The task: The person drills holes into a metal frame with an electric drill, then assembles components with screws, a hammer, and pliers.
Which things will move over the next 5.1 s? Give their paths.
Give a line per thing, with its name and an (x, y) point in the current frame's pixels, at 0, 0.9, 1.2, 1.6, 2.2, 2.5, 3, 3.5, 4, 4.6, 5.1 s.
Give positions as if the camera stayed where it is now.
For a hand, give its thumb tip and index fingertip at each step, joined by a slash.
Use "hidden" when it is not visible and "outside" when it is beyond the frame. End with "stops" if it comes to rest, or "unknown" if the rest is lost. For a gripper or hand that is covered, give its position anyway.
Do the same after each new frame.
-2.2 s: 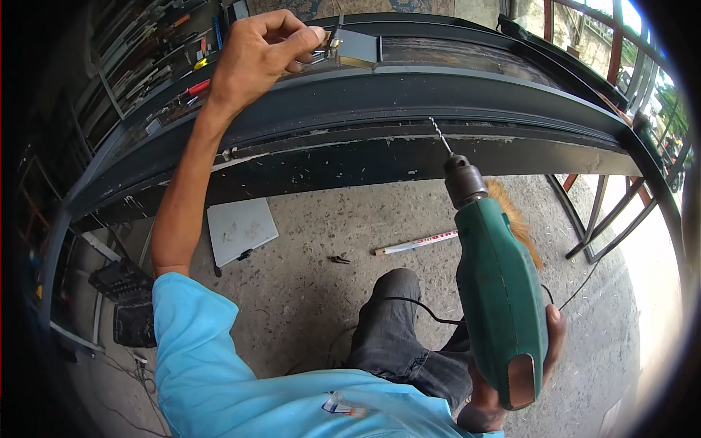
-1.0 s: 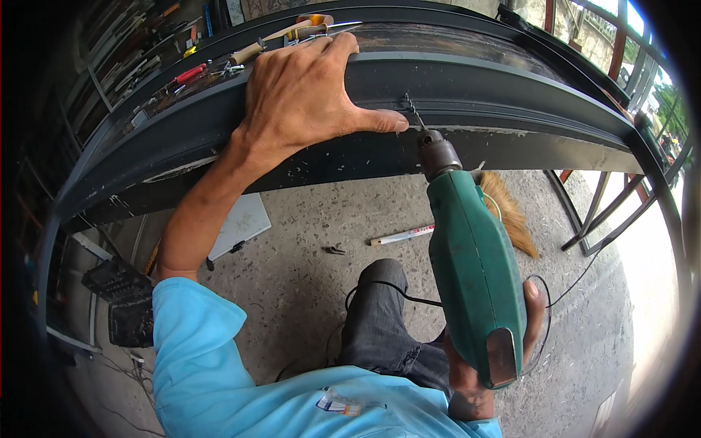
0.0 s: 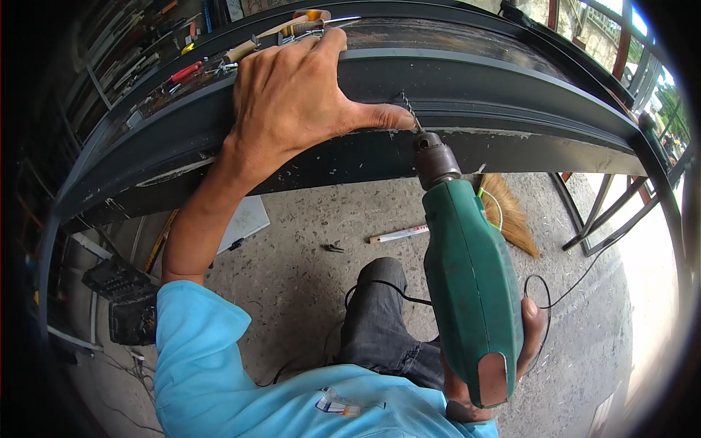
green electric drill: (469, 276) (461, 286) (460, 287) (460, 286) (461, 268) (457, 268) (452, 270) (450, 268) (471, 289) (493, 270) (496, 269)
left hand: (395, 132)/(329, 56) (383, 143)/(335, 57) (382, 144)/(334, 58) (384, 145)/(334, 60) (385, 143)/(332, 61) (387, 142)/(332, 60) (386, 139)/(332, 59) (384, 139)/(332, 60) (388, 140)/(331, 59) stops
right hand: (534, 303)/(489, 285) (494, 355)/(529, 304) (476, 368)/(528, 306) (497, 349)/(515, 296) (456, 330)/(532, 271) (445, 339)/(513, 282) (440, 330)/(514, 279) (438, 329)/(513, 275) (453, 367)/(533, 290) (562, 304)/(527, 276) (580, 302)/(527, 282)

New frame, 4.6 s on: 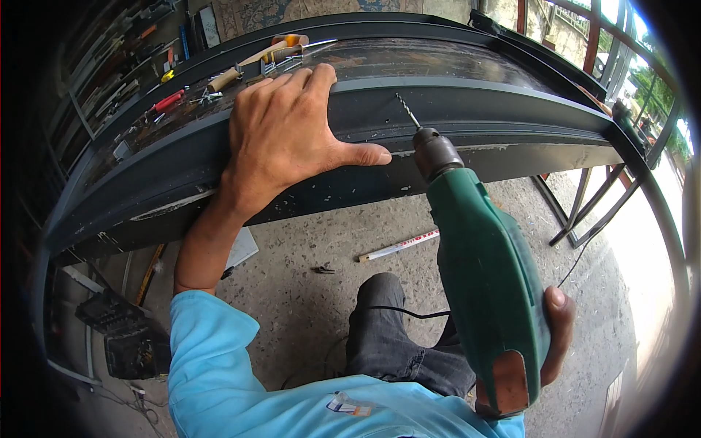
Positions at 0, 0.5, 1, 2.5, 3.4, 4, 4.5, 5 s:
green electric drill: (485, 274) (488, 273) (484, 275) (485, 273) (484, 275) (495, 257) (497, 263) (552, 286)
right hand: (552, 294)/(518, 274) (569, 290)/(518, 280) (504, 357)/(563, 275) (564, 303)/(535, 269) (476, 348)/(547, 264) (468, 328)/(554, 241) (470, 337)/(557, 242) (538, 355)/(611, 372)

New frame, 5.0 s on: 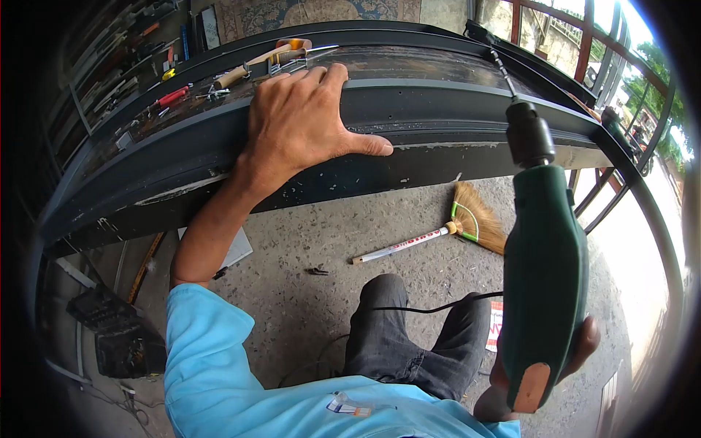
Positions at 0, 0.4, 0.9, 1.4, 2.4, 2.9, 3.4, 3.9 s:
green electric drill: (542, 263) (558, 82) (485, 47) (474, 46) (467, 84) (461, 80) stops
left hand: (382, 159)/(329, 88) (381, 159)/(328, 85) (374, 151)/(331, 89) (342, 165)/(325, 94) (349, 153)/(337, 120) (348, 130)/(313, 84) (309, 332)/(285, 331) (132, 103)/(129, 118)
right hand: (535, 329)/(608, 339) (547, 124)/(580, 89) (508, 64)/(493, 22) (507, 67)/(481, 24) (475, 98)/(462, 55) (485, 87)/(462, 52) outside (265, 38)/(264, 47)

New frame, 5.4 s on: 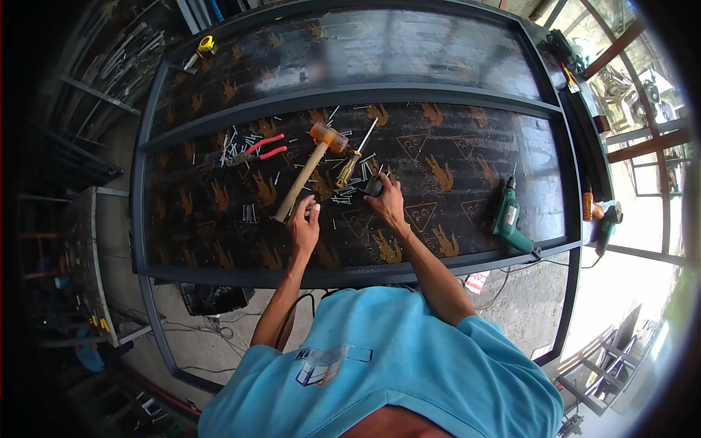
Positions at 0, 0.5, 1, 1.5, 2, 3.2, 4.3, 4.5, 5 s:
small gray metal bracket with screws: (373, 185) (432, 188) (469, 155) (440, 110) (448, 99) (436, 99) stops
left hand: (317, 205)/(310, 196) (407, 166)/(399, 156) (409, 107)/(404, 103) (419, 121)/(405, 110) (420, 99)/(427, 84) (429, 107)/(437, 90) stops
right hand: (365, 197)/(381, 173) (427, 200)/(440, 176) (463, 167)/(472, 143) (443, 116)/(442, 100) (446, 107)/(454, 93) (439, 108)/(444, 93) (440, 108)/(443, 99) stops

